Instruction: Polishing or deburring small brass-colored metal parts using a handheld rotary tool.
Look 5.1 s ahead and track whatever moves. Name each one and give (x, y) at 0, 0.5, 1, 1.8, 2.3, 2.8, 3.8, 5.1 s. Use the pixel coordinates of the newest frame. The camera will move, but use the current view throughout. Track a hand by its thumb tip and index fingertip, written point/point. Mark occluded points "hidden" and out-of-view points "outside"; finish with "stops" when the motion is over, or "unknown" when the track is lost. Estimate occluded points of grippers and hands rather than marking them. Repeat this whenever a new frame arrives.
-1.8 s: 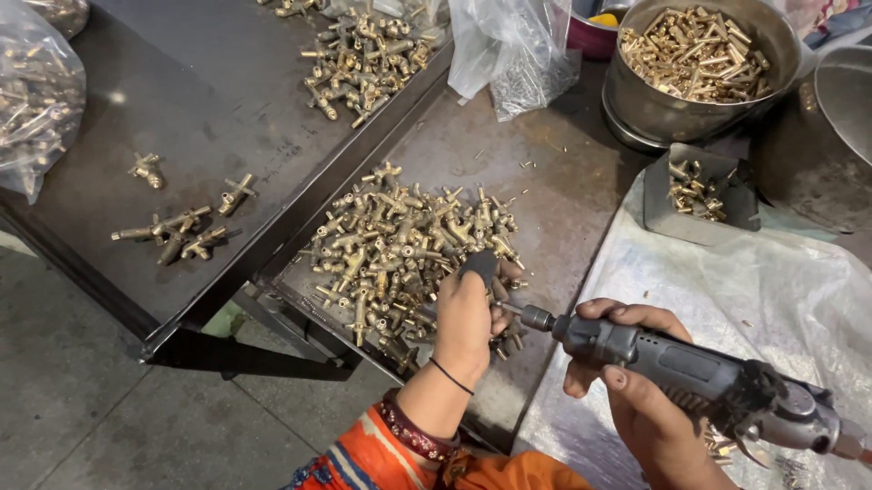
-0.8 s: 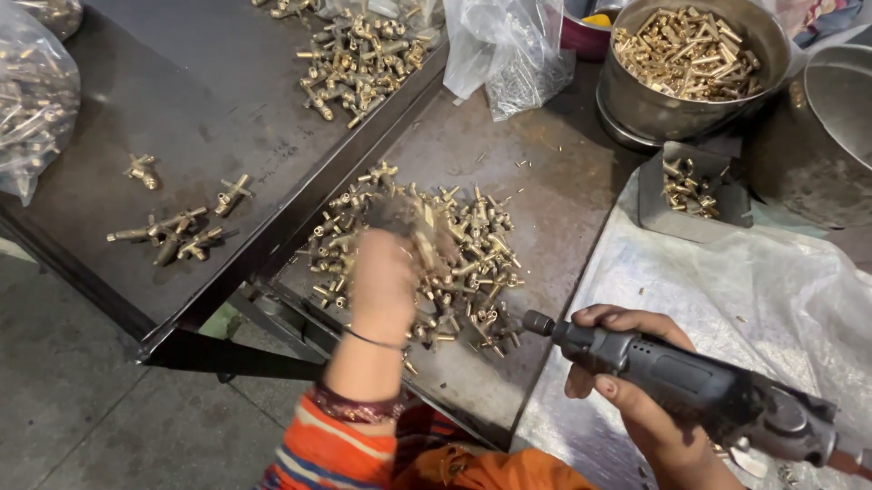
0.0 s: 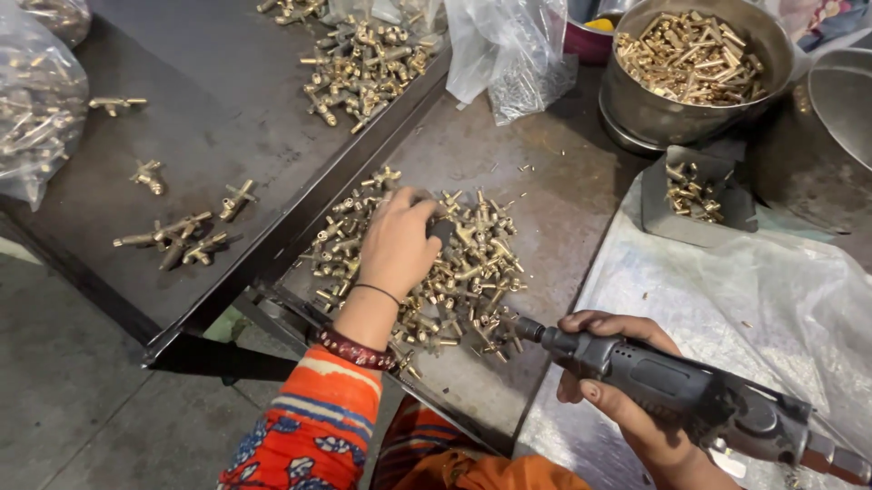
gray handheld rotary tool: (668, 382) (687, 394) (683, 404) (680, 383) (654, 384) (651, 381) (677, 416) (646, 424)
brass valve fitting: hidden (489, 322) (491, 325) (488, 319) (442, 281) (175, 173) (158, 164) (158, 164)
left hand: (431, 237)/(439, 212) (490, 288)/(498, 308) (485, 287)/(503, 312) (464, 283)/(493, 286) (431, 253)/(447, 256) (407, 236)/(392, 213) (483, 279)/(504, 307) (473, 290)/(490, 305)
right hand: (587, 388)/(598, 330) (603, 401)/(612, 333) (605, 421)/(611, 347) (612, 384)/(608, 326) (589, 391)/(592, 333) (587, 390)/(591, 335) (590, 418)/(603, 356) (563, 424)/(573, 371)

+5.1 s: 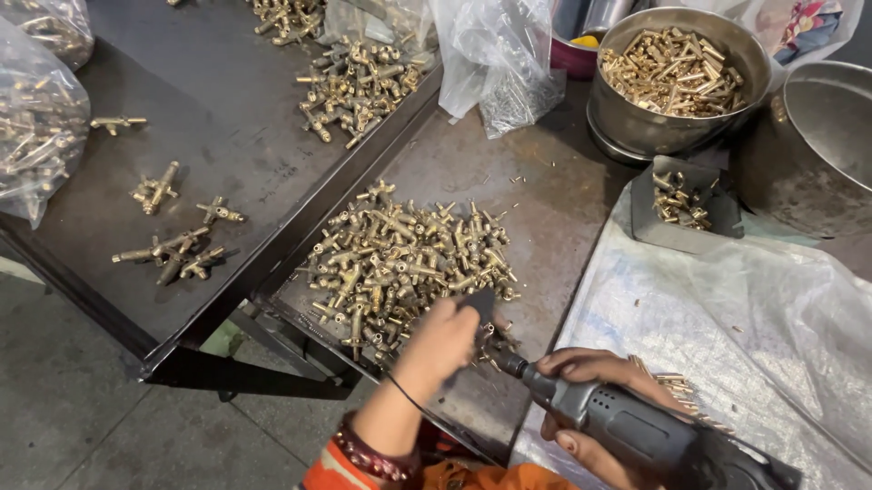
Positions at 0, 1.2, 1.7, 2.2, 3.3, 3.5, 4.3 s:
gray handheld rotary tool: (640, 430) (661, 424) (670, 434) (653, 460) (653, 463) (647, 451) (637, 436)
brass valve fitting: (482, 340) (268, 146) stops
brass valve fitting: hidden (480, 339) (478, 338) (480, 339) (489, 348) (491, 351) (182, 195)
left hand: (470, 300)/(486, 315) (477, 306)/(495, 316) (483, 295)/(506, 322) (486, 306)/(511, 327) (498, 314)/(517, 337) (496, 322)/(518, 339) (359, 254)/(365, 234)
right hand: (560, 432)/(568, 379) (580, 426)/(592, 367) (588, 439)/(598, 378) (568, 454)/(582, 401) (558, 458)/(569, 411) (560, 454)/(572, 404) (565, 441)/(573, 389)

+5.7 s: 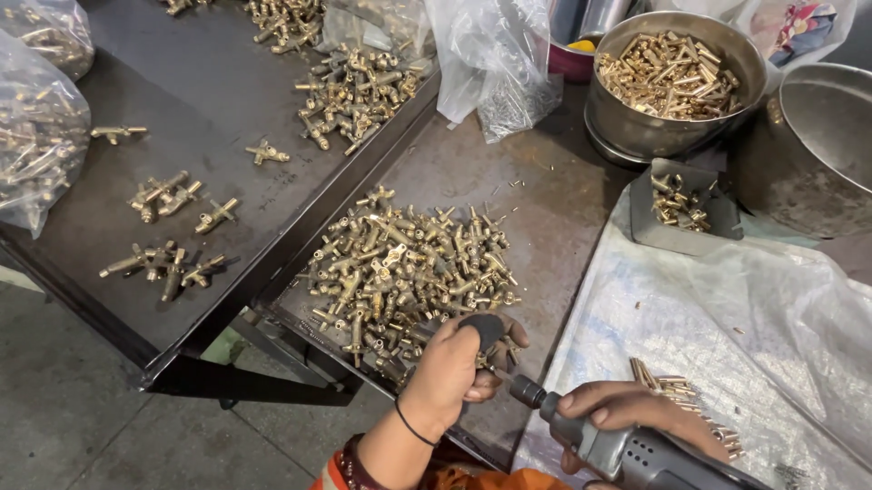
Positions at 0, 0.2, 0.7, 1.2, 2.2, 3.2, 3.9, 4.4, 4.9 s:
gray handheld rotary tool: (676, 468) (676, 469) (658, 448) (649, 442) (662, 438) (620, 481) (622, 483) (692, 449) (692, 444)
brass valve fitting: (488, 359) (490, 359) (445, 322) (130, 195) stops
brass valve fitting: hidden hidden hidden hidden (487, 362) (488, 364) (491, 371) (217, 188) (197, 127)
left hand: (493, 323)/(516, 341) (496, 321)/(517, 341) (440, 293)/(458, 308) (352, 285)/(352, 243) (494, 322)/(506, 350) (491, 334)/(508, 356) (502, 338)/(520, 364) (408, 285)/(434, 249) (486, 332)/(503, 316)
right hand: (598, 466)/(596, 413) (588, 470)/(592, 412) (579, 454)/(587, 393) (572, 449)/(581, 392) (581, 446)/(594, 383) (604, 468)/(570, 451) (607, 474)/(573, 455) (606, 435)/(624, 384) (607, 434)/(624, 381)

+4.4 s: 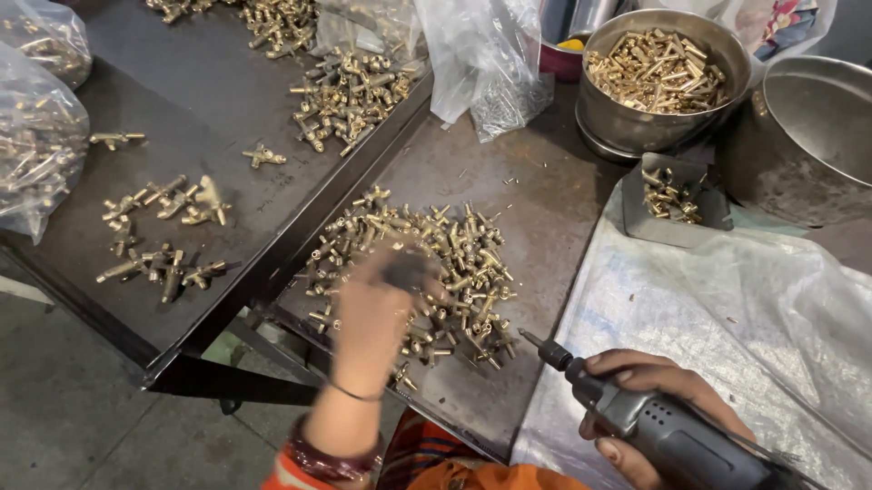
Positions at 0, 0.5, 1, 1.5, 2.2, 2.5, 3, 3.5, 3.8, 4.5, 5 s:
gray handheld rotary tool: (685, 444) (685, 438) (667, 439) (681, 444) (633, 478) (613, 478) (626, 477) (695, 434) (666, 439) (670, 450) (680, 439)
brass valve fitting: (211, 197) (191, 139) stops
brass valve fitting: hidden (502, 334) (484, 365) (472, 358) (483, 371) (486, 372) (480, 376) (254, 208) (180, 166) (180, 158) (180, 158)
left hand: (403, 289)/(427, 253) (481, 334)/(498, 318) (495, 329)/(514, 353) (472, 312)/(503, 345) (501, 340)/(523, 364) (501, 347)/(521, 367) (497, 346)/(518, 366) (346, 263)/(360, 231) (483, 348)/(485, 294) (484, 327)/(490, 331) (474, 316)/(496, 342)
right hand: (601, 433)/(617, 381) (602, 432)/(617, 378) (581, 440)/(592, 384) (600, 458)/(610, 388) (618, 468)/(584, 453) (592, 477)/(585, 470) (604, 469)/(577, 460) (612, 431)/(634, 374) (587, 436)/(602, 380) (588, 449)/(604, 386) (595, 453)/(604, 381)

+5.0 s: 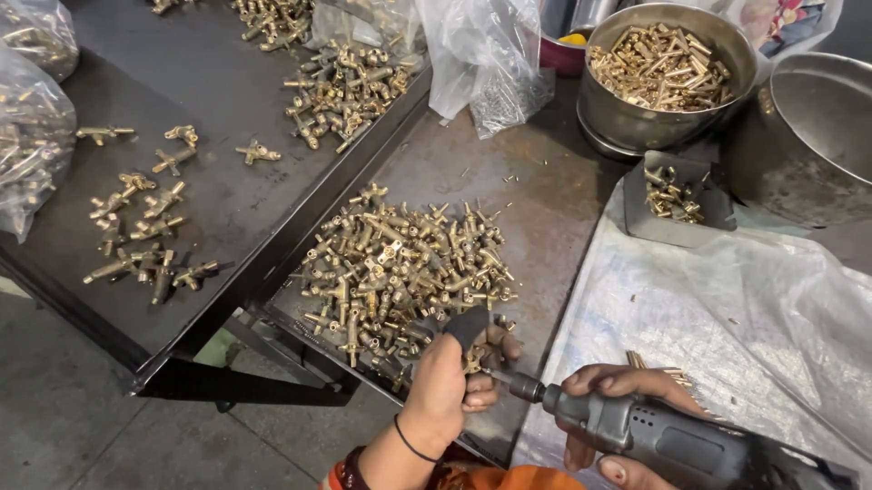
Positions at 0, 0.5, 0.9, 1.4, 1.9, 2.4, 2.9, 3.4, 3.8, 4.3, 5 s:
gray handheld rotary tool: (685, 444) (616, 481) (602, 481) (666, 473) (680, 457) (679, 447) (702, 455) (677, 449) (677, 454) (689, 431) (711, 406)
brass valve fitting: (476, 359) (479, 378) (483, 379) (454, 347) (166, 162) stops
brass valve fitting: hidden hidden hidden hidden hidden hidden (503, 349) (481, 363) (480, 357) (488, 369) (332, 221)
left hand: (475, 316)/(497, 342) (498, 340)/(512, 367) (499, 346)/(515, 372) (448, 302)/(472, 324) (469, 377)/(500, 357) (482, 374)/(482, 374) (502, 349)/(509, 335) (486, 333)/(497, 357) (470, 308)/(504, 352) (471, 332)/(495, 331) (339, 268)/(364, 225)
right hand: (598, 457)/(608, 384) (604, 474)/(575, 462) (594, 482)/(578, 472) (610, 479)/(595, 440) (591, 446)/(609, 392) (597, 441)/(614, 389) (612, 448)/(628, 387) (592, 449)/(602, 389) (593, 461)/(605, 396) (612, 442)/(610, 376) (651, 415)/(654, 356)

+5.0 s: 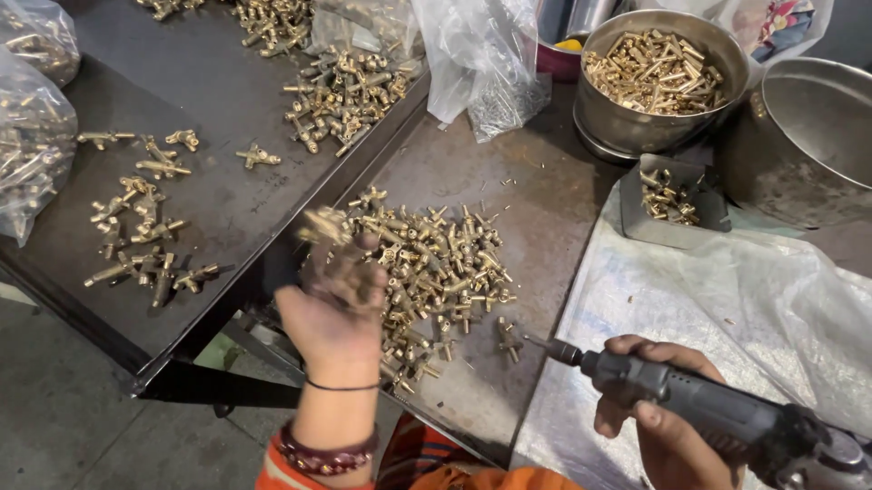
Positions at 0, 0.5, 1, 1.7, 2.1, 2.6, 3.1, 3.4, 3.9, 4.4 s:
gray handheld rotary tool: (702, 406) (713, 413) (705, 426) (667, 431) (686, 442) (639, 479) (655, 480) (668, 469) (643, 474) (676, 464)
brass valve fitting: (327, 226) (156, 196) stops
brass valve fitting: (507, 338) (500, 335) (473, 361) (477, 368) (472, 372) (479, 388) (480, 401) (338, 271) (250, 206) (250, 206)
left hand: (334, 273)/(359, 230) (513, 373)/(520, 362) (474, 319)/(489, 331) (477, 329)/(500, 361) (480, 339)/(511, 358) (499, 349)/(529, 380) (504, 365)/(534, 399) (364, 286)/(362, 273) (421, 314)/(423, 278) (485, 332)/(492, 333)
right hand: (643, 416)/(646, 357) (646, 412)/(652, 358) (635, 426)/(643, 367) (593, 445)/(599, 383) (616, 453)/(614, 385) (629, 476)/(603, 469) (636, 469)/(604, 460) (641, 450)/(595, 428) (633, 464)/(579, 441) (589, 474)/(603, 396)

